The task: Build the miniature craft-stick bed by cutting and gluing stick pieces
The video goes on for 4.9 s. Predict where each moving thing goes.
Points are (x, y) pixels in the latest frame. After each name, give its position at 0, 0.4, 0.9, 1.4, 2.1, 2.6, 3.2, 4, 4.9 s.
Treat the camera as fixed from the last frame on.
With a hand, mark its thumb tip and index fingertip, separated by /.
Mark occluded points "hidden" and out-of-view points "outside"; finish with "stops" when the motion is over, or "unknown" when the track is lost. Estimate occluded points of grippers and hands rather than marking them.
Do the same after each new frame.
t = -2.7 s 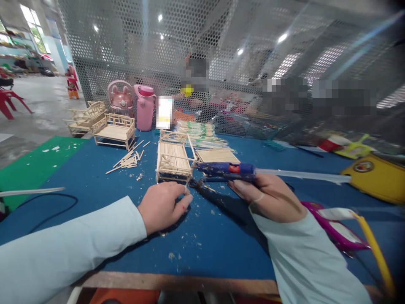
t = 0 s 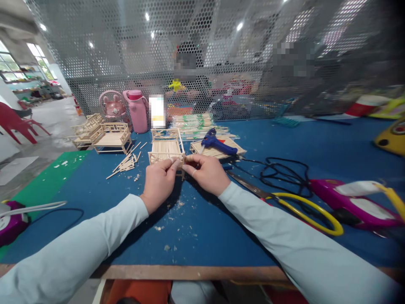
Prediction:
left hand: (178, 162)/(181, 165) (178, 161)/(182, 164) (179, 162)/(182, 165) (178, 169)/(176, 158) (176, 172)/(177, 160) (178, 173)/(178, 160) (178, 175)/(178, 161) (151, 160)/(154, 163) (159, 193)/(153, 198)
right hand: (182, 166)/(180, 166) (182, 166)/(180, 166) (182, 163)/(179, 162) (181, 163)/(181, 164) (181, 164)/(183, 165) (182, 164)/(182, 163) (183, 166)/(185, 167) (196, 157)/(204, 158) (184, 189)/(176, 193)

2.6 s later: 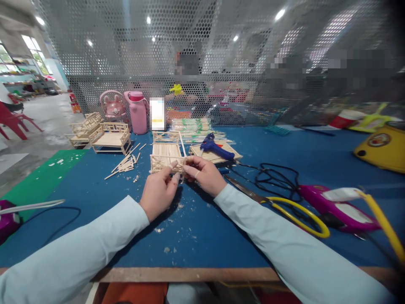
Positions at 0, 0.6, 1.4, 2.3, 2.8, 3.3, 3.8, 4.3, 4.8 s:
left hand: (178, 175)/(178, 163) (177, 177)/(178, 163) (152, 162)/(155, 165) (158, 195)/(152, 199) (156, 194)/(154, 200) (148, 184)/(148, 175) (166, 188)/(159, 194) (149, 182)/(150, 180) (143, 170)/(144, 166)
right hand: (182, 167)/(182, 165) (182, 168)/(184, 169) (195, 160)/(203, 161) (183, 191)/(175, 195) (183, 193)/(176, 198) (180, 194)/(186, 196) (180, 203)/(168, 196) (191, 181)/(205, 187) (179, 177)/(185, 183)

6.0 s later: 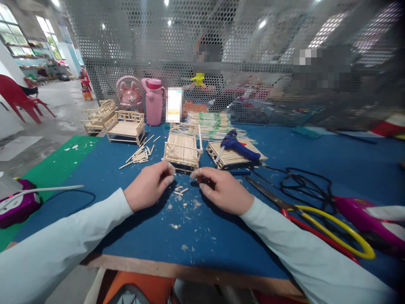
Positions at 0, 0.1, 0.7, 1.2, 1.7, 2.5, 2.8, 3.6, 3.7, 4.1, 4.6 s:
short wooden stick piece: (183, 191) (183, 191) (189, 178) (192, 155) (188, 155) (188, 155) (185, 157) (186, 156) (187, 156) (186, 156) hidden
left hand: (171, 178)/(173, 179) (176, 182)/(178, 180) (184, 188)/(184, 173) (184, 162)/(168, 123) (184, 160)/(182, 156) (187, 159)/(184, 159) (185, 158)/(182, 158) (187, 159)/(183, 159) (186, 159)/(183, 158) (187, 159)/(183, 158) (166, 172)/(161, 176)
right hand: (201, 185)/(191, 181) (193, 186)/(187, 181) (191, 176)/(189, 179) (195, 156)/(192, 157) (193, 155)/(189, 154) (192, 154)/(189, 154) (210, 148)/(215, 130) (214, 160)/(211, 149) (212, 161)/(209, 151) (209, 162)/(206, 152) (215, 172)/(208, 163)

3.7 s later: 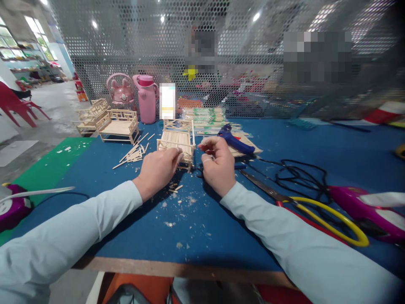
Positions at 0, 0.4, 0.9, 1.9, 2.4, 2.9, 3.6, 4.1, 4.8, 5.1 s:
red and yellow handled scissors: (280, 199) (280, 199) (280, 199) (280, 199) (279, 201) (276, 202) (182, 191) (187, 189) (178, 194) (186, 200)
short wooden stick piece: (181, 153) (181, 153) hidden hidden hidden (180, 171) (179, 175) (184, 173) (178, 182) (181, 183)
left hand: (180, 156)/(178, 155) (181, 156)/(178, 155) (160, 170)/(156, 175) (171, 186)/(171, 191) (167, 183)/(172, 187) (177, 173)/(178, 181) (176, 175)/(181, 187) (179, 175)/(182, 184) (176, 182)/(181, 187) (177, 184)/(178, 194)
right hand: (206, 156)/(203, 147) (203, 157)/(199, 148) (208, 167)/(201, 158) (249, 190)/(244, 185) unknown

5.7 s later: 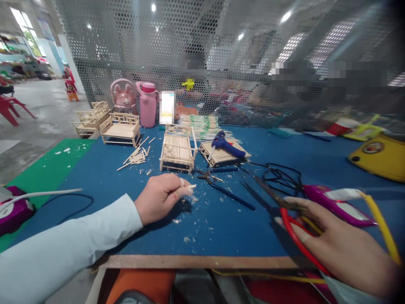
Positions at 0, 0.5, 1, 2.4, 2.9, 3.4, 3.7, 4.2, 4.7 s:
red and yellow handled scissors: (282, 203) (207, 204) (207, 203) (206, 200) (236, 201) (255, 195) (267, 190) stops
short wooden stick piece: (193, 186) (183, 183) (185, 186) (186, 187) (191, 185) (189, 182) (189, 178) (184, 177) (188, 168)
left hand: (189, 188)/(191, 192) (183, 181)/(183, 195) (185, 185)/(190, 193) (186, 187)/(193, 194) (188, 187)/(188, 193) (186, 183)/(177, 198) (186, 178)/(175, 194) (185, 177)/(177, 194) (183, 175)/(177, 186)
right hand: (279, 218)/(278, 203) (195, 220)/(195, 196) (194, 222)/(194, 194) (191, 220)/(193, 190) (226, 213)/(231, 195) unknown

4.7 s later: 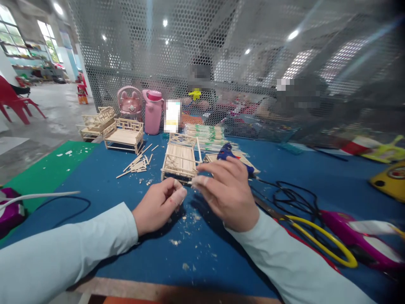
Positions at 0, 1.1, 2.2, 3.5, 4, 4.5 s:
blue hot glue gun: (232, 155) (232, 155) (232, 155) (253, 143) (225, 172) (221, 174)
short wooden stick piece: (190, 182) (188, 166) hidden hidden hidden hidden
left hand: (184, 189)/(177, 201) (185, 170)/(181, 172) (182, 170)/(178, 174) (165, 165)/(162, 170) (164, 170)/(166, 172) (164, 171)/(166, 172)
right hand: (197, 182)/(194, 183) (197, 170)/(192, 168) (201, 171)/(200, 169) (249, 141)/(240, 154) (230, 182)/(225, 187) (227, 183)/(218, 176)

